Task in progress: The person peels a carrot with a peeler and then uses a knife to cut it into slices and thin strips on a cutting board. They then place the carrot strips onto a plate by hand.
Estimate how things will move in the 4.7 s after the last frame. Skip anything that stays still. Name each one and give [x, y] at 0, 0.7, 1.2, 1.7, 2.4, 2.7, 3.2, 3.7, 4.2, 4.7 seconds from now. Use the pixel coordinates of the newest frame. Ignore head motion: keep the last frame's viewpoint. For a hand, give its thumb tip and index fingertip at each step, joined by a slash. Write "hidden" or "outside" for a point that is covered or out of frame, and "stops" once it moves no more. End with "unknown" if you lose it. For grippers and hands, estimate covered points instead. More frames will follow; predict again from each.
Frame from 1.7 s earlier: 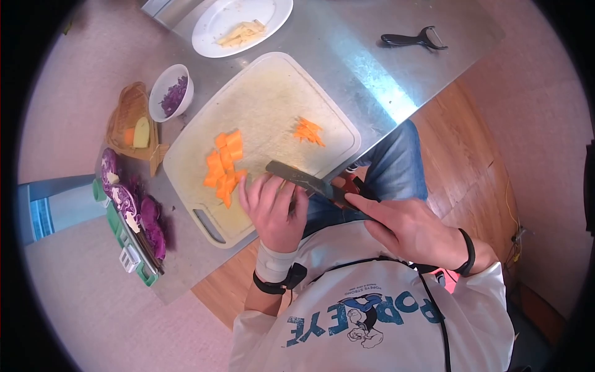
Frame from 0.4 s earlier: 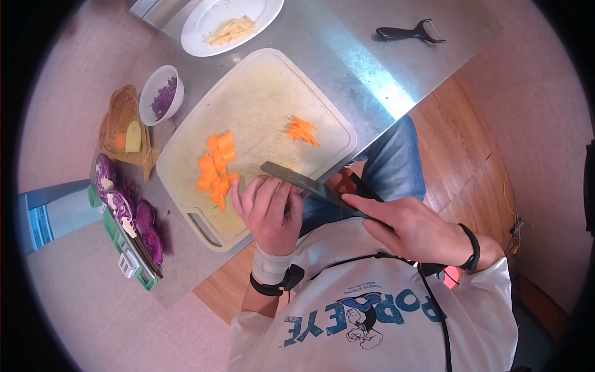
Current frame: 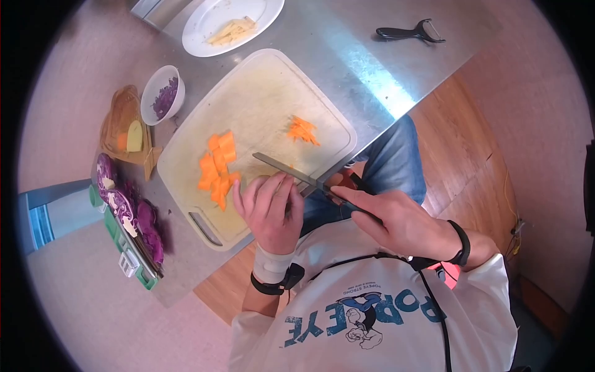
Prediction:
black kitchen knife: [309, 180] [311, 187] [307, 178] [307, 188] [300, 178] [304, 184] [305, 190] [300, 171] [302, 189] [294, 182]
right hand: [355, 217]/[337, 188] [366, 223]/[342, 191] [355, 212]/[334, 183] [362, 225]/[337, 195] [347, 212]/[326, 183] [357, 220]/[334, 190] [361, 225]/[335, 195] [344, 206]/[324, 177] [358, 222]/[331, 194] [342, 213]/[320, 182]

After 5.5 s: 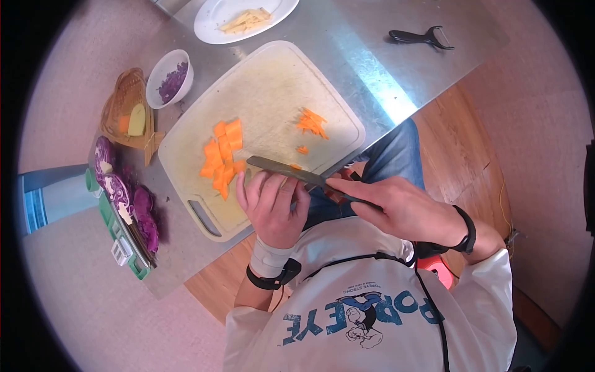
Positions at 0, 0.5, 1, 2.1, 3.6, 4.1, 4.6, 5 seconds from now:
black kitchen knife: [304, 177] [304, 169] [316, 146] [327, 142] [337, 157] [329, 149] [324, 151] [330, 151]
left hand: [296, 185]/[295, 175] [292, 184]/[295, 174] [289, 185]/[291, 177] [288, 187]/[290, 182] [316, 145]/[301, 130] [229, 184]/[220, 168] [231, 180]/[225, 168] [261, 180]/[260, 168]
right hand: [361, 207]/[333, 180] [355, 202]/[329, 173] [360, 179]/[336, 153] [375, 172]/[348, 150] [374, 193]/[355, 159] [379, 193]/[363, 162] [373, 196]/[357, 163] [373, 197]/[359, 162]

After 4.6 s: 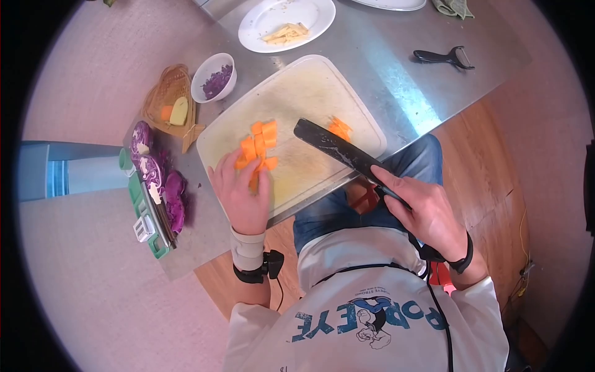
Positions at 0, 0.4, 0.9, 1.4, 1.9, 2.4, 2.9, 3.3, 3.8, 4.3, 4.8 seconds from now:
black kitchen knife: [348, 153] [353, 153] [347, 166] [341, 172] [333, 178] [335, 178] [332, 168] [329, 179] [328, 177] [327, 175] [329, 179]
orange carrot slice: hidden [299, 163] [312, 161] [316, 169] [315, 169] [314, 168] [313, 168] hidden hidden hidden hidden
left hand: [262, 173]/[258, 162] [289, 175]/[290, 163] [308, 173]/[305, 159] [313, 179]/[312, 168] [316, 183]/[313, 173] [313, 184]/[315, 174] [316, 187]/[317, 172] [317, 188]/[316, 176] stops
right hand: [389, 199]/[375, 166] [389, 199]/[377, 165] [384, 207]/[372, 176] [380, 210]/[366, 183] [375, 216]/[360, 188] [379, 217]/[361, 188] [367, 207]/[353, 177] [372, 218]/[355, 188] [370, 214]/[353, 186] [368, 214]/[352, 185] [372, 216]/[355, 189]

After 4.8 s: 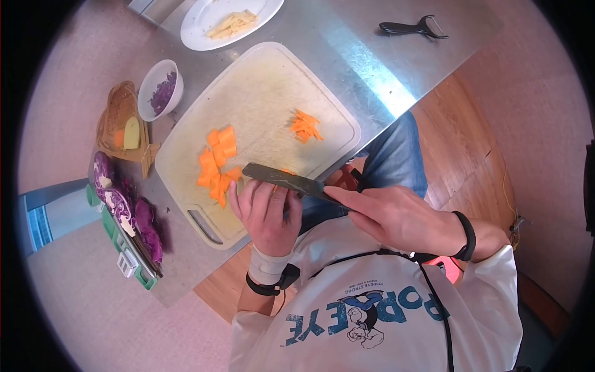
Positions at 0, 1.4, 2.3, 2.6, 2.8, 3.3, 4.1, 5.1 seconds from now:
right hand: [355, 217]/[332, 190] [343, 211]/[321, 184] [351, 218]/[326, 190] [343, 205]/[320, 178] [347, 212]/[323, 182] [350, 220]/[327, 192] [348, 219]/[324, 191] [347, 217]/[324, 189]

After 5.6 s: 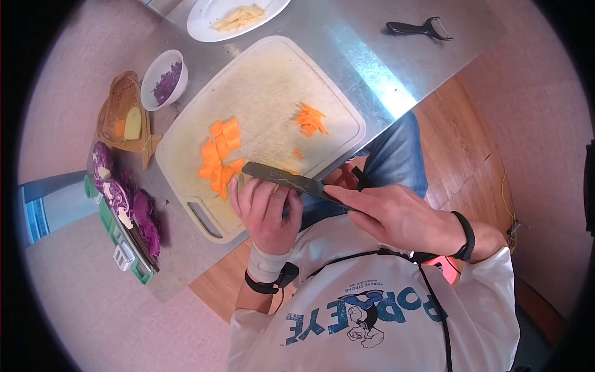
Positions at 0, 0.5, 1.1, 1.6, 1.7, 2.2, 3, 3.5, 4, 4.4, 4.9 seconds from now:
black kitchen knife: [300, 183] [301, 170] [305, 171] [307, 172] [306, 172] [310, 160] [307, 175] [307, 157] [306, 176] [301, 172] [304, 177]
left hand: [288, 192]/[287, 183] [287, 192]/[289, 181] [289, 198]/[289, 184] [287, 196]/[287, 186] [288, 194]/[288, 184] [294, 187]/[294, 174] stops
right hand: [353, 217]/[330, 188] [349, 205]/[329, 175] [356, 208]/[334, 176] [357, 208]/[336, 178] [357, 208]/[335, 177] [361, 195]/[339, 167] [361, 208]/[336, 177] [351, 195]/[331, 166] [359, 208]/[333, 179] [351, 204]/[330, 176] [359, 209]/[334, 181]

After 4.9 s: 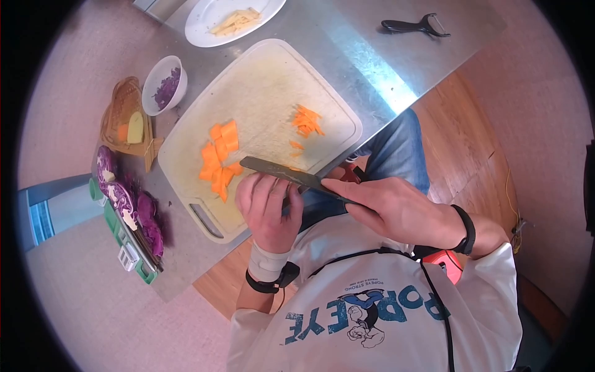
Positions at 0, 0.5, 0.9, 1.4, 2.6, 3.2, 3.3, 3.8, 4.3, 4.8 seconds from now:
black kitchen knife: [299, 178] [298, 177] [302, 168] [302, 180] [300, 180] [302, 159] [301, 167] [302, 183] [302, 163] [299, 184]
right hand: [354, 209]/[329, 181] [352, 207]/[327, 180] [352, 199]/[329, 171] [355, 211]/[331, 183] [352, 211]/[330, 185] [347, 195]/[327, 166] [349, 200]/[328, 172] [356, 213]/[330, 185] [347, 199]/[327, 170] [354, 215]/[329, 188]

